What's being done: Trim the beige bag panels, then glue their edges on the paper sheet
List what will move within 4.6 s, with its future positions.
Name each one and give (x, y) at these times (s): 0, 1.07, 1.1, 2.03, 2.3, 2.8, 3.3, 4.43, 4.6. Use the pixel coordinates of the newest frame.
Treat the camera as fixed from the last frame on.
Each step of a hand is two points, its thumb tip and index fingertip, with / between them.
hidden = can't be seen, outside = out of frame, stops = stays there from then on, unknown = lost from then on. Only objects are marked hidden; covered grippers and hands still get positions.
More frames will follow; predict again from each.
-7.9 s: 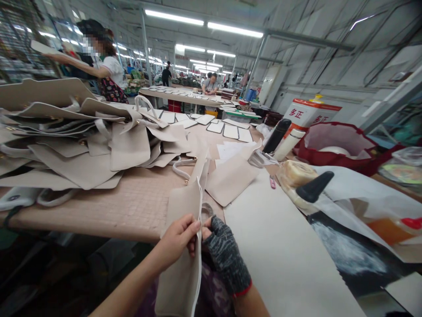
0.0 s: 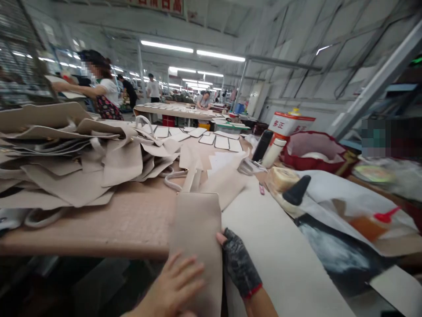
beige bag panel with handle: (196, 247) (187, 280) (187, 281) (184, 275) (188, 266) (193, 253) (192, 261) (191, 273) (190, 276)
left hand: (194, 293)/(201, 272) (209, 256)/(195, 267) (208, 256)/(195, 267) (194, 245)/(192, 260) (190, 240)/(190, 253) (185, 226)/(186, 241) (178, 222)/(182, 207) (191, 248)/(189, 255) (189, 250)/(190, 258)
right hand: (218, 235)/(211, 233) (205, 258)/(207, 265) (205, 257)/(206, 265) (211, 245)/(210, 248) (201, 261)/(200, 263) (214, 252)/(216, 238) (234, 257)/(221, 247) (219, 248)/(218, 246) (222, 249)/(221, 242)

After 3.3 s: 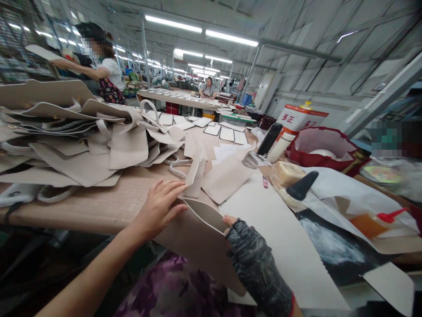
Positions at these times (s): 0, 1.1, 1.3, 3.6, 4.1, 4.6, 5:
beige bag panel with handle: (198, 242) (197, 253) (195, 256) hidden hidden hidden hidden
beige bag panel with handle: (196, 144) (196, 144) (196, 144) (190, 146) (194, 144) (197, 101) (199, 185)
left hand: (185, 206)/(188, 193) (197, 231)/(194, 237) (195, 232)/(195, 240) (191, 154)/(190, 152) (193, 139)/(190, 138) (164, 104)/(166, 104) (181, 222)/(196, 215)
right hand: (238, 241)/(226, 231) (224, 232)/(223, 230) (227, 234)/(226, 227) unknown

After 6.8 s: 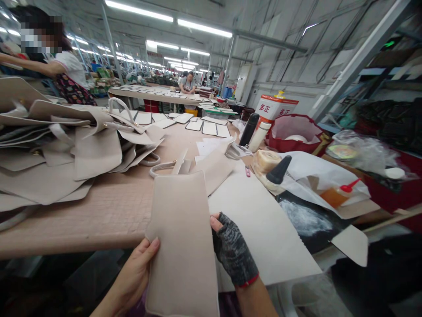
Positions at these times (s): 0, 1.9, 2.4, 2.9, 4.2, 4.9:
beige bag panel with handle: hidden (155, 130) (166, 144) (184, 168) (203, 235) (197, 245)
left hand: (163, 241)/(166, 235) (167, 141)/(164, 139) unknown

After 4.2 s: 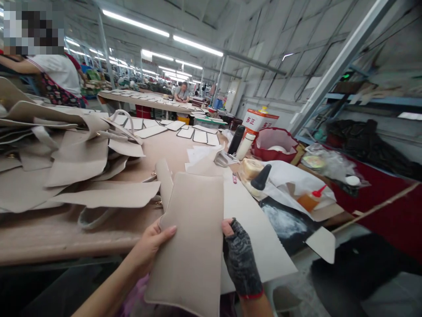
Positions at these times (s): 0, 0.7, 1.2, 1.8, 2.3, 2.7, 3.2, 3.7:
beige bag panel with handle: (190, 240) (184, 250) (179, 246) (176, 246) (176, 246) (188, 257) (187, 260) (191, 261)
left hand: (178, 230)/(178, 219) (177, 231)/(176, 223) (202, 247)/(189, 252) (192, 244)/(186, 253) (185, 238)/(183, 236) (169, 227)/(170, 224) (175, 232)/(176, 225) (180, 238)/(181, 230)
right hand: (224, 222)/(220, 232) (213, 236)/(211, 241) (199, 242)/(203, 246) (196, 241)/(195, 243) (197, 239)/(197, 242) (211, 234)/(210, 238) (215, 240)/(213, 248) (218, 235)/(216, 244)

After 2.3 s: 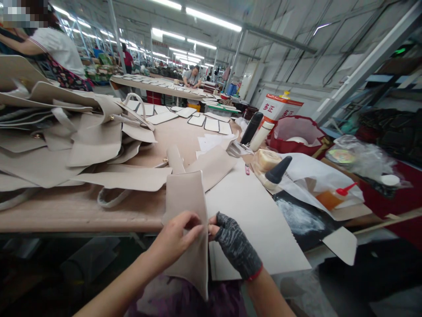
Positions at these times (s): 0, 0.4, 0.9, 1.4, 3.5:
beige bag panel with handle: (187, 231) (198, 242) (197, 244) (201, 246) hidden
beige bag panel with handle: (122, 179) (122, 179) (122, 179) (122, 179) (152, 181)
left hand: (196, 224)/(194, 222) (180, 212)/(180, 209) (186, 217)/(186, 211) (191, 224)/(192, 216) (156, 212)/(161, 219)
right hand: (208, 226)/(208, 229) (224, 222)/(221, 226) (226, 228)/(223, 236) (229, 224)/(227, 232) unknown

